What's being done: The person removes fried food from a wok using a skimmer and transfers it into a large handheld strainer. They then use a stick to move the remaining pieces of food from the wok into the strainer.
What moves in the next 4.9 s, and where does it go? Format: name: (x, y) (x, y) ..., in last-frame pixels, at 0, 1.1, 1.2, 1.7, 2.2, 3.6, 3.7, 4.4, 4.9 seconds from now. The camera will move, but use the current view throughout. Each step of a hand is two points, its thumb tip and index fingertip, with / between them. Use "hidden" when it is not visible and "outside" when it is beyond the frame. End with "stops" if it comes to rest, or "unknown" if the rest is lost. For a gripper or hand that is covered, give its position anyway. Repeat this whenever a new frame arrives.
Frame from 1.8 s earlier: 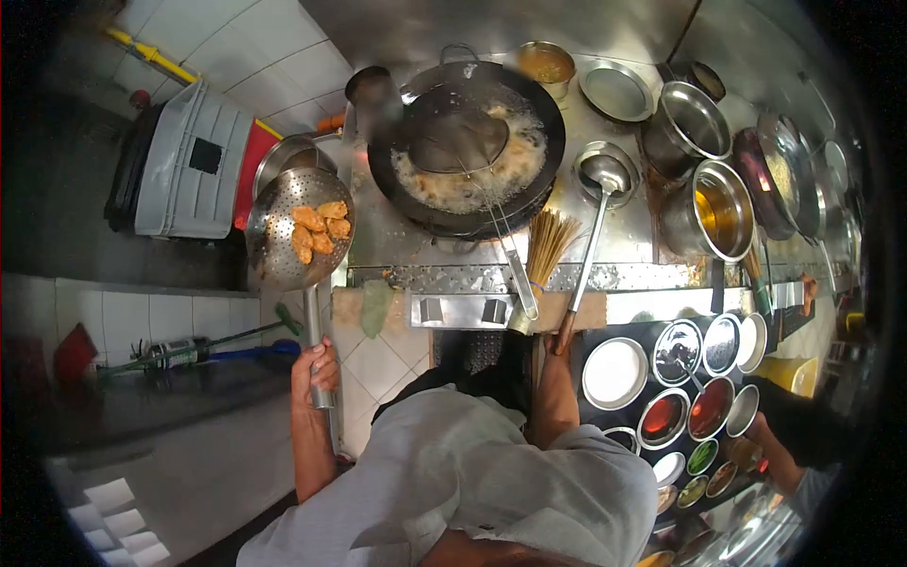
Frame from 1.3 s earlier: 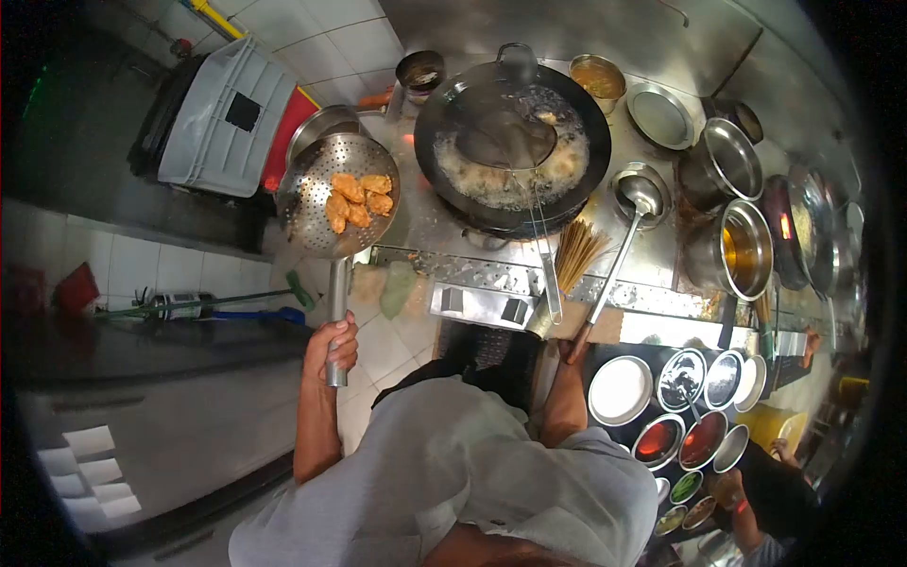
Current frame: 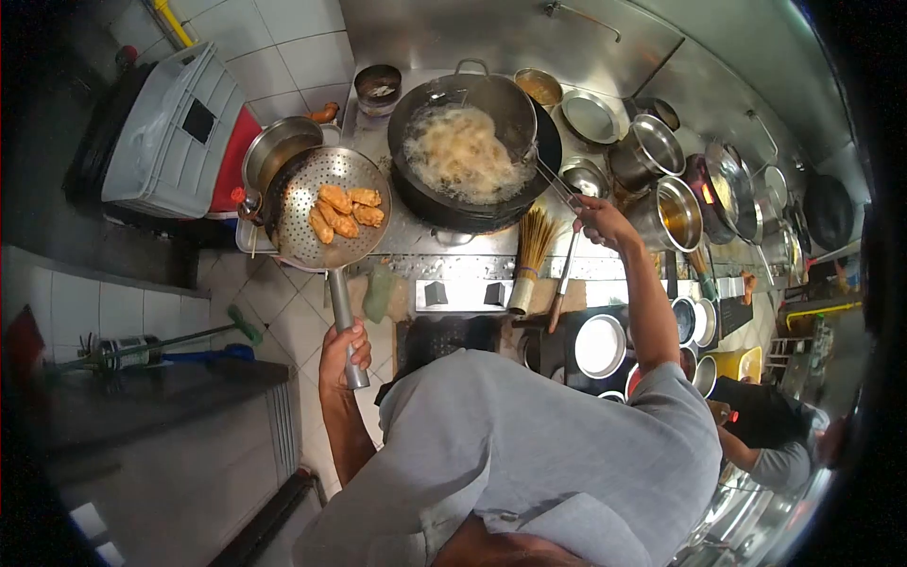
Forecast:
wire mesh skimmer: (489, 125) (477, 139) (481, 138) (477, 129) (461, 127) (434, 123) (437, 118) (458, 125) (440, 121)
right hand: (579, 209)/(571, 196) (569, 237)/(557, 222) (573, 237)/(562, 222) (568, 228)/(556, 214) (578, 226)/(565, 210) (548, 218)/(539, 193) (546, 212)/(536, 187) (550, 221)/(538, 206) (541, 217)/(531, 198)

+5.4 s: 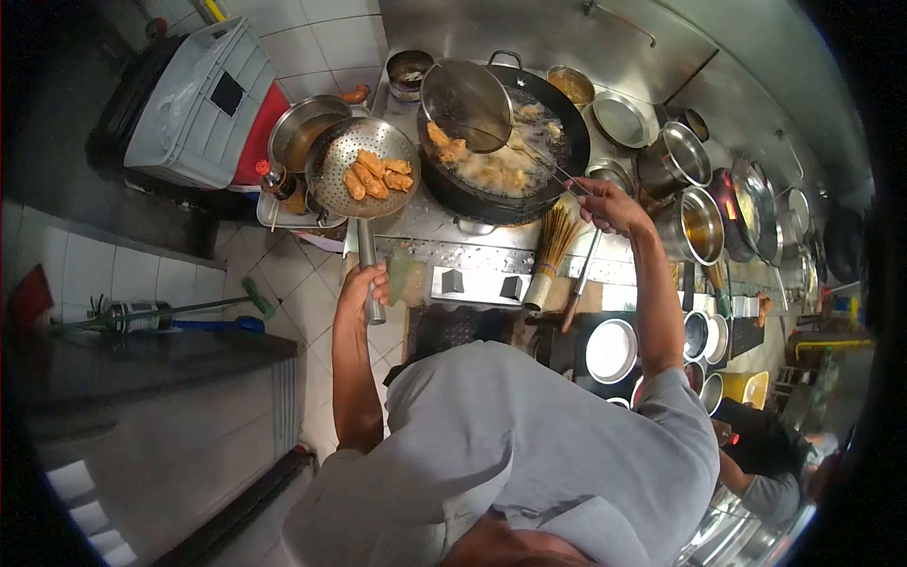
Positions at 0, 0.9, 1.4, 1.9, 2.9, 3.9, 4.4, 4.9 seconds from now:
large perforated steel strainer: (363, 169) (370, 175) (395, 157) (460, 140) (415, 147) (488, 121) (513, 141) (498, 145)
wire mesh skimmer: (466, 106) (481, 98) (662, 155) (692, 147) stops
wooden chopstick: hidden hidden hidden hidden (287, 194) (577, 194) (565, 144) (551, 147)
pile of fried chicken wings: (376, 174) (384, 179) (407, 165) (472, 153) (411, 166) (492, 124) (516, 143) (505, 148)
fried chicken wing: hidden hidden hidden hidden hidden (510, 114) (537, 133) (526, 140)
left hand: (381, 261)/(379, 263) (386, 269)/(381, 274) (400, 274)/(407, 273) (457, 257)/(448, 268) (391, 277)/(391, 284) (457, 216)/(451, 221) (483, 247)/(481, 247) (474, 255)/(472, 256)
right hand: (583, 197)/(569, 180) (561, 243)/(556, 220) (626, 258)/(635, 245) (689, 211)/(675, 203) (285, 211)/(294, 212) (594, 240)/(591, 235) (586, 160)/(590, 156) (563, 152)/(570, 157)

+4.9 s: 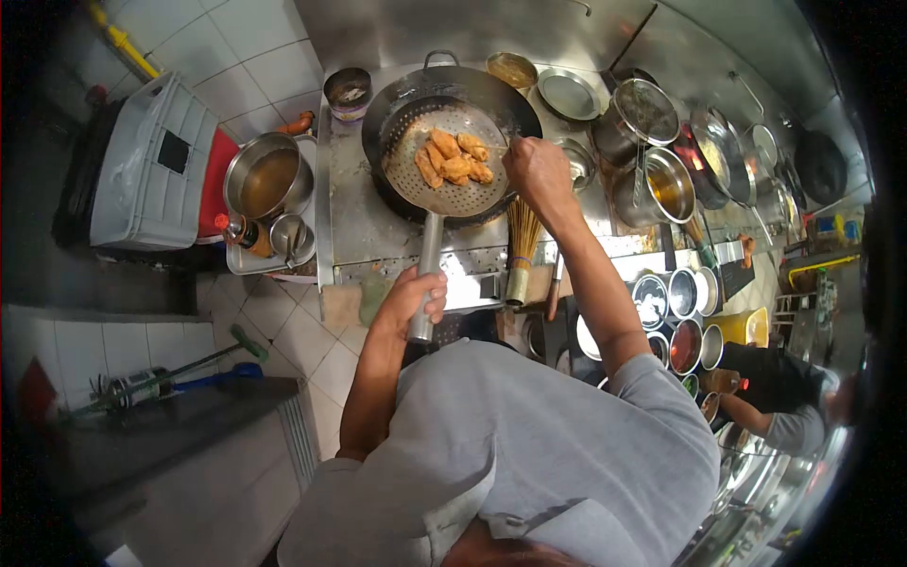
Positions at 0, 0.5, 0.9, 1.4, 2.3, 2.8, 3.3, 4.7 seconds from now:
large perforated steel strainer: (444, 157) (444, 157) (436, 159) (444, 155) (445, 150) (415, 147) stops
wooden chopstick: (499, 147) (488, 145) (487, 143) (486, 140) (499, 145) (539, 141) (540, 188) (462, 147)
pile of fried chicken wings: (452, 159) (451, 160) (443, 164) (454, 166) (451, 165) (429, 161) stops
fried chicken wing: (472, 146) (471, 145) (458, 143) (457, 135) (485, 150) (527, 131) (529, 171) hidden
left hand: (442, 275)/(441, 274) (448, 279)/(445, 278) (444, 276)/(442, 276) (448, 273)/(445, 275) (444, 273)/(443, 272) (422, 265)/(422, 266) (415, 256)/(415, 260) (426, 265)/(423, 264)
right hand: (512, 150)/(520, 153) (506, 135)/(509, 140) (496, 163)/(501, 166) (504, 147)/(507, 151) (518, 137)/(526, 143) (559, 147)/(565, 157) (558, 205)/(554, 210) (474, 129)/(480, 133)

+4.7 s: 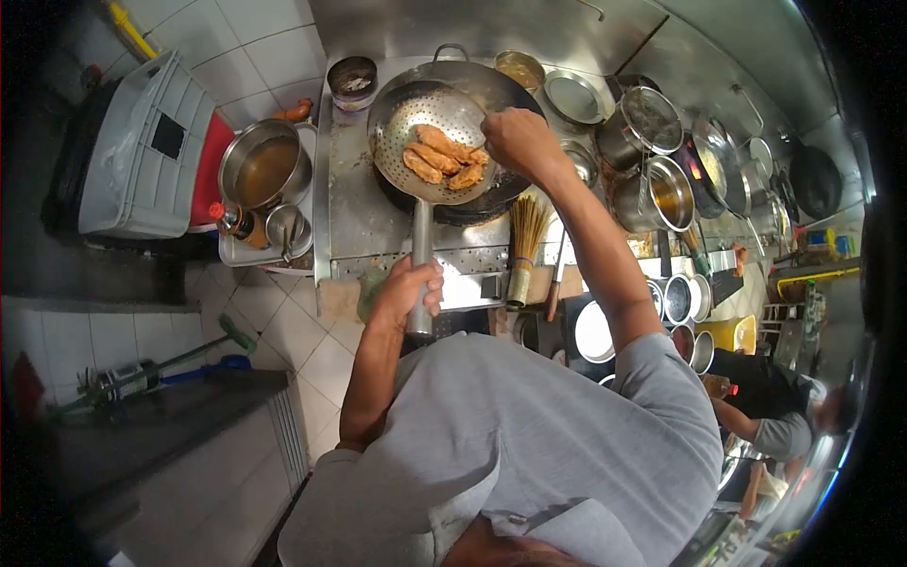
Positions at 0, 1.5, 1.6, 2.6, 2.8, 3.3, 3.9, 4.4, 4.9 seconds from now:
large perforated steel strainer: (434, 143) (418, 141) (416, 139) (435, 142) (432, 143) (427, 143) (421, 144) (400, 139) (414, 141)
wooden chopstick: (480, 146) (550, 174) (553, 177) (496, 149) (481, 147) (471, 141) (500, 122) (557, 181) (562, 187)
fried chicken wing: (476, 156) (526, 152) (531, 153) hidden hidden hidden hidden hidden hidden
fried chicken wing: hidden (445, 142) (441, 141) (458, 147) (455, 147) (455, 146) (473, 123) (535, 162) (513, 163)
fried chicken wing: hidden hidden hidden hidden hidden hidden (461, 150) (440, 137) (455, 140)
left hand: (438, 265)/(435, 264) (422, 260)/(421, 260) (418, 258)/(418, 259) (432, 263)/(430, 262) (434, 267)/(431, 266) (434, 268)/(431, 266) (428, 262)/(426, 264) (406, 252)/(406, 257) (418, 257)/(417, 259)
right hand: (494, 128)/(499, 133) (573, 187)/(568, 195) (575, 189)/(569, 196) (526, 155)/(528, 153) (509, 145)/(515, 148) (490, 132)/(497, 133) (528, 123)/(530, 126) (573, 192)/(568, 194) (587, 214)/(581, 215)

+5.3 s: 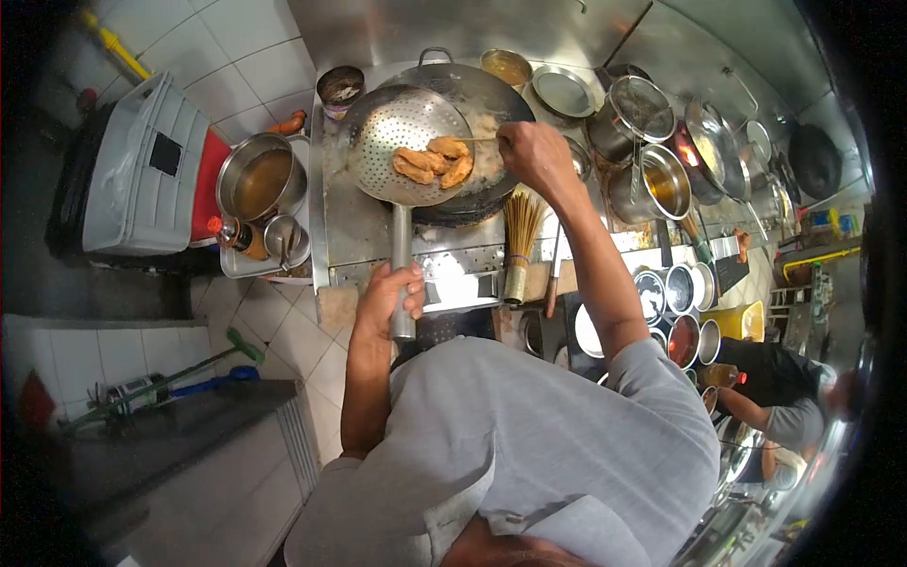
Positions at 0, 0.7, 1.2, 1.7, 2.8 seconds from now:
large perforated steel strainer: (408, 145) (403, 148) (389, 148) (389, 138) (394, 138)
wooden chopstick: (480, 139) (461, 139) (503, 115) (543, 185) (448, 139)
pile of fried chicken wings: (432, 163) (425, 168) (417, 168) (415, 154) (420, 158)
fried chicken wing: (449, 147) (440, 151) (470, 107) (525, 163) hidden
left hand: (416, 266)/(415, 266) (419, 274)/(417, 273) (403, 262)/(403, 262) (398, 253)/(399, 255) (413, 266)/(410, 263)
right hand: (507, 138)/(509, 137) (475, 126)/(479, 128) (531, 114)/(536, 120) (562, 198)/(555, 203) (471, 129)/(475, 130)

